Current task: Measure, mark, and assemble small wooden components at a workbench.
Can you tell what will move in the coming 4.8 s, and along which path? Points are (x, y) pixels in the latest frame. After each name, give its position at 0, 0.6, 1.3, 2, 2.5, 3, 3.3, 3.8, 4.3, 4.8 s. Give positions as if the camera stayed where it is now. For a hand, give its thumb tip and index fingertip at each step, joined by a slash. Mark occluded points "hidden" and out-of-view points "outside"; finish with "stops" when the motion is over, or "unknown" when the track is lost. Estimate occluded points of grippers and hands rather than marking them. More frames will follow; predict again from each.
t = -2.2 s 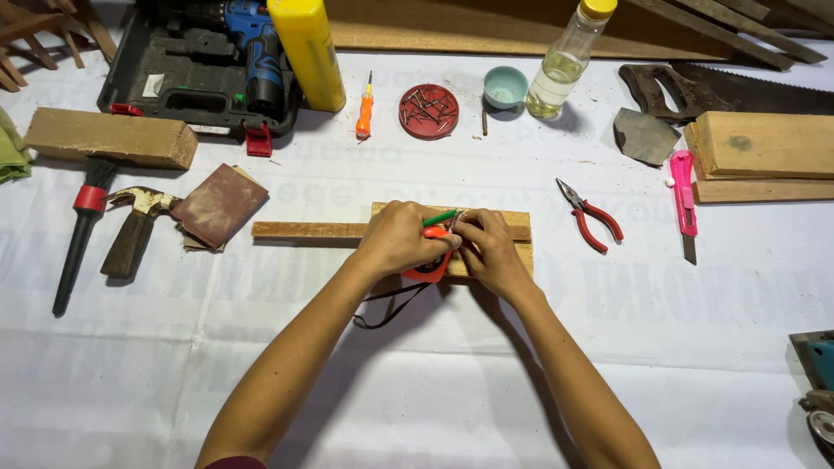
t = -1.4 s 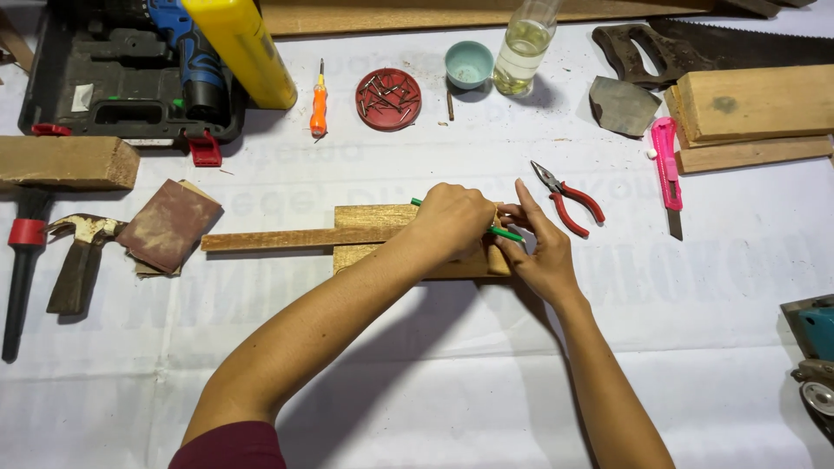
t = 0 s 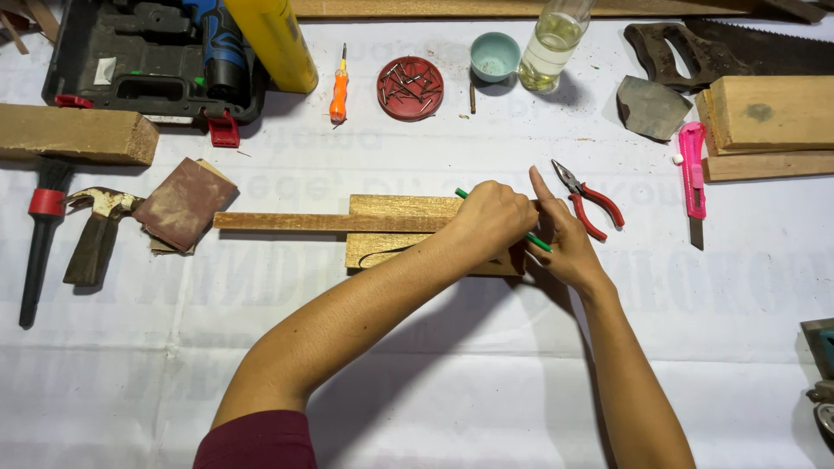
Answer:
orange tape measure: hidden hidden (540, 233) (491, 222) (475, 221) (471, 220) (460, 219) (455, 219) (448, 220) (443, 220)
green pencil: (503, 220) (507, 219) (536, 218) (489, 205) (465, 208) (457, 214) (446, 212) (441, 213) (432, 213) (430, 216)
long thin wooden strip: (370, 223) (370, 223) (400, 224) stops
left hand: (509, 226)/(507, 225) (516, 219)/(512, 220) (550, 221)/(542, 224) (486, 218)/(512, 192) (464, 239)/(479, 202) (465, 241)/(478, 206) (451, 240)/(465, 206) (445, 238)/(462, 206) (437, 239)/(451, 210) (436, 238)/(446, 209)
right hand: (520, 245)/(533, 172) (528, 242)/(531, 179) (554, 248)/(585, 179) (546, 241)/(545, 224) (547, 243)/(539, 228) (541, 241)/(536, 231) (543, 244)/(538, 230) (545, 245)/(537, 229) (540, 241)/(538, 231) (538, 240)/(540, 230)

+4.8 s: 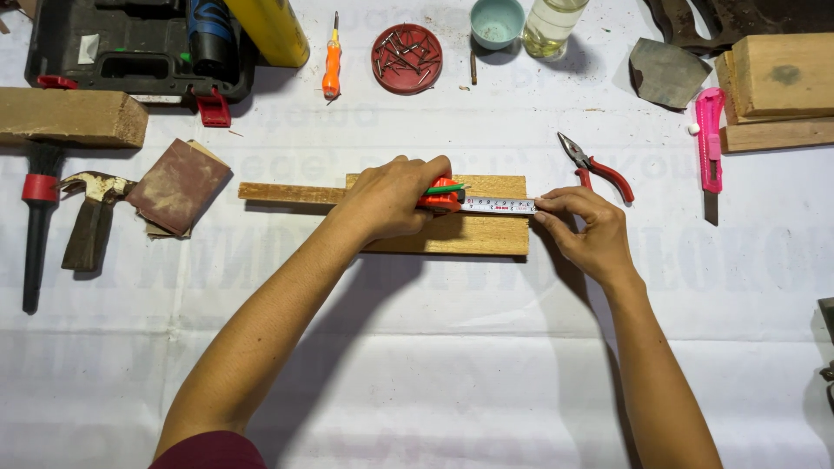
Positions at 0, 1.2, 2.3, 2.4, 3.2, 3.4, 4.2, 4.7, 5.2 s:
orange tape measure: (437, 197) (436, 197) (421, 195) (417, 195) stops
green pencil: (422, 193) (420, 195) (406, 188) (402, 187) (393, 189) stops
left hand: (429, 216)/(439, 184) (423, 214)/(436, 182) (406, 212)/(421, 177) (399, 215)/(416, 178) (404, 215)/(416, 178) (401, 209)/(416, 178) (394, 210)/(418, 172) (396, 204)/(423, 178) (400, 204)/(424, 172)
right hand: (537, 216)/(539, 205) (461, 259)/(476, 202) (444, 251)/(455, 201) (443, 252)/(456, 202) (437, 253)/(455, 203) (438, 254)/(456, 203) (433, 252)/(447, 199) stops

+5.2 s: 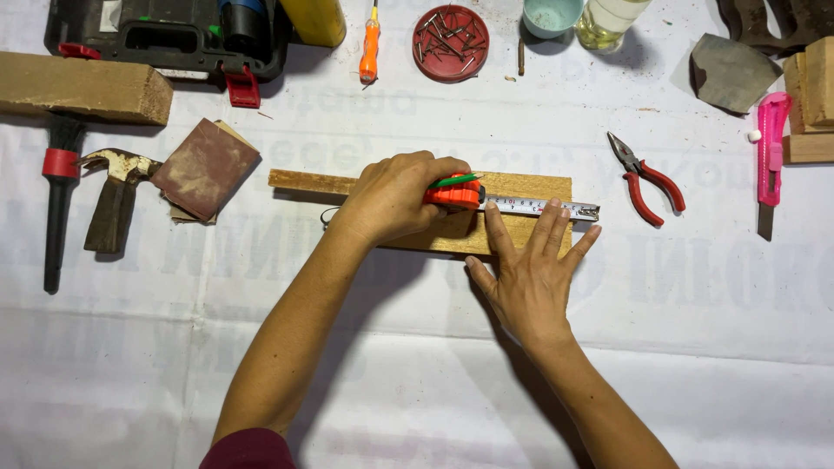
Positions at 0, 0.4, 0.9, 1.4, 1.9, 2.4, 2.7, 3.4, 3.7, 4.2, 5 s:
orange tape measure: (452, 194) (452, 195) (454, 192) (450, 193) (450, 193) (450, 193) (450, 193) (450, 193) (467, 182) (465, 190) (409, 194)
green pencil: (433, 185) (435, 180) (446, 175) (456, 146) (462, 117) (490, 112) (478, 111) (454, 133) (463, 143) (465, 169) (409, 180)
left hand: (438, 204)/(467, 171) (442, 216)/(469, 170) (451, 218)/(473, 174) (486, 150)/(473, 146) (489, 150)/(487, 139) (493, 140)/(493, 77) (487, 111)/(504, 104) (475, 156)/(474, 149) (499, 191)/(495, 164) (485, 207)/(487, 171) (427, 210)/(428, 175)

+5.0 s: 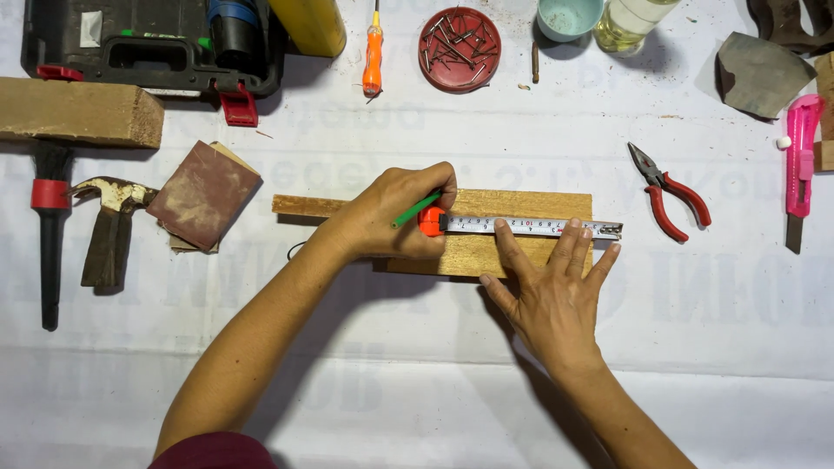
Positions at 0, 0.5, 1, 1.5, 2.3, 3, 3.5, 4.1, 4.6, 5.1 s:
green pencil: (420, 207) (426, 205) (427, 206) (425, 203) (435, 207) (433, 161) (442, 166) (451, 164) (448, 162) (463, 162)
left hand: (439, 239)/(440, 202) (436, 238)/(443, 204) (441, 241)/(442, 206) (438, 239)/(441, 205) (451, 233)/(448, 206) (460, 189)/(459, 190) (460, 196)/(455, 193) (465, 193)/(460, 192) (469, 185)/(461, 187) (477, 190)/(470, 189)
right hand: (481, 279)/(501, 220) (486, 276)/(500, 221) (477, 274)/(498, 218) (505, 273)/(518, 231) (459, 278)/(473, 215) stops

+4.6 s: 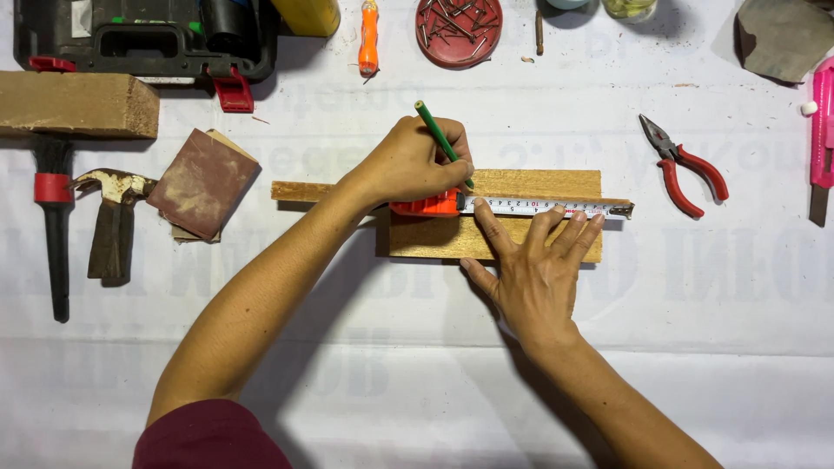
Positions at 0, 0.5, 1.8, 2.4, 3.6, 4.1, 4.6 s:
orange tape measure: (426, 203) (426, 203) (426, 203) (426, 203) (462, 237) (506, 257) (564, 304)
green pencil: (444, 145) (460, 145) (465, 149) (457, 148) (453, 228) (494, 241) (546, 293)
left hand: (466, 169)/(458, 171) (476, 173)/(468, 173) (482, 177)/(468, 175) (476, 173)/(464, 173) (476, 257)/(465, 221) (508, 267)/(510, 236) (557, 317)/(570, 294)
right hand: (464, 259)/(478, 198) (463, 259)/(479, 199) (463, 261)/(479, 200) (462, 259)/(477, 199) (543, 236)/(528, 215) (561, 252)/(562, 243) (584, 295)/(598, 285)

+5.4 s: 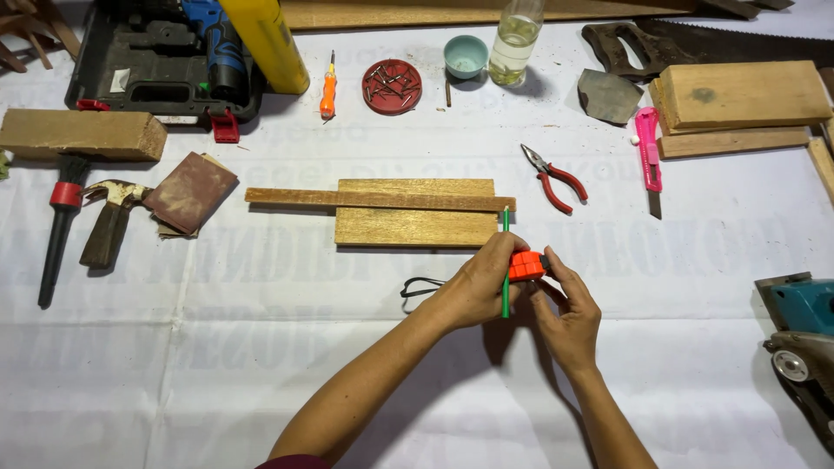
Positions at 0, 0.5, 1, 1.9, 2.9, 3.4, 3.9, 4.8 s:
orange tape measure: (523, 267) (583, 206) (618, 127) (614, 138) (580, 142) (580, 142) hidden hidden
green pencil: (506, 262) (578, 197) (627, 106) (610, 125) (236, 171) (190, 201) (146, 220) (124, 235)
left hand: (524, 288)/(521, 250) (602, 221)/(584, 179) (632, 144)/(625, 93) (603, 146)/(613, 107) (259, 189)/(243, 160) (207, 215)/(209, 208) (172, 232)/(169, 212) outside
right hand: (530, 289)/(549, 249) (608, 224)/(625, 194) (650, 125)/(662, 104) (648, 130)/(657, 111) (268, 194)/(257, 175) (217, 228)/(194, 206) (185, 250)/(165, 220) outside

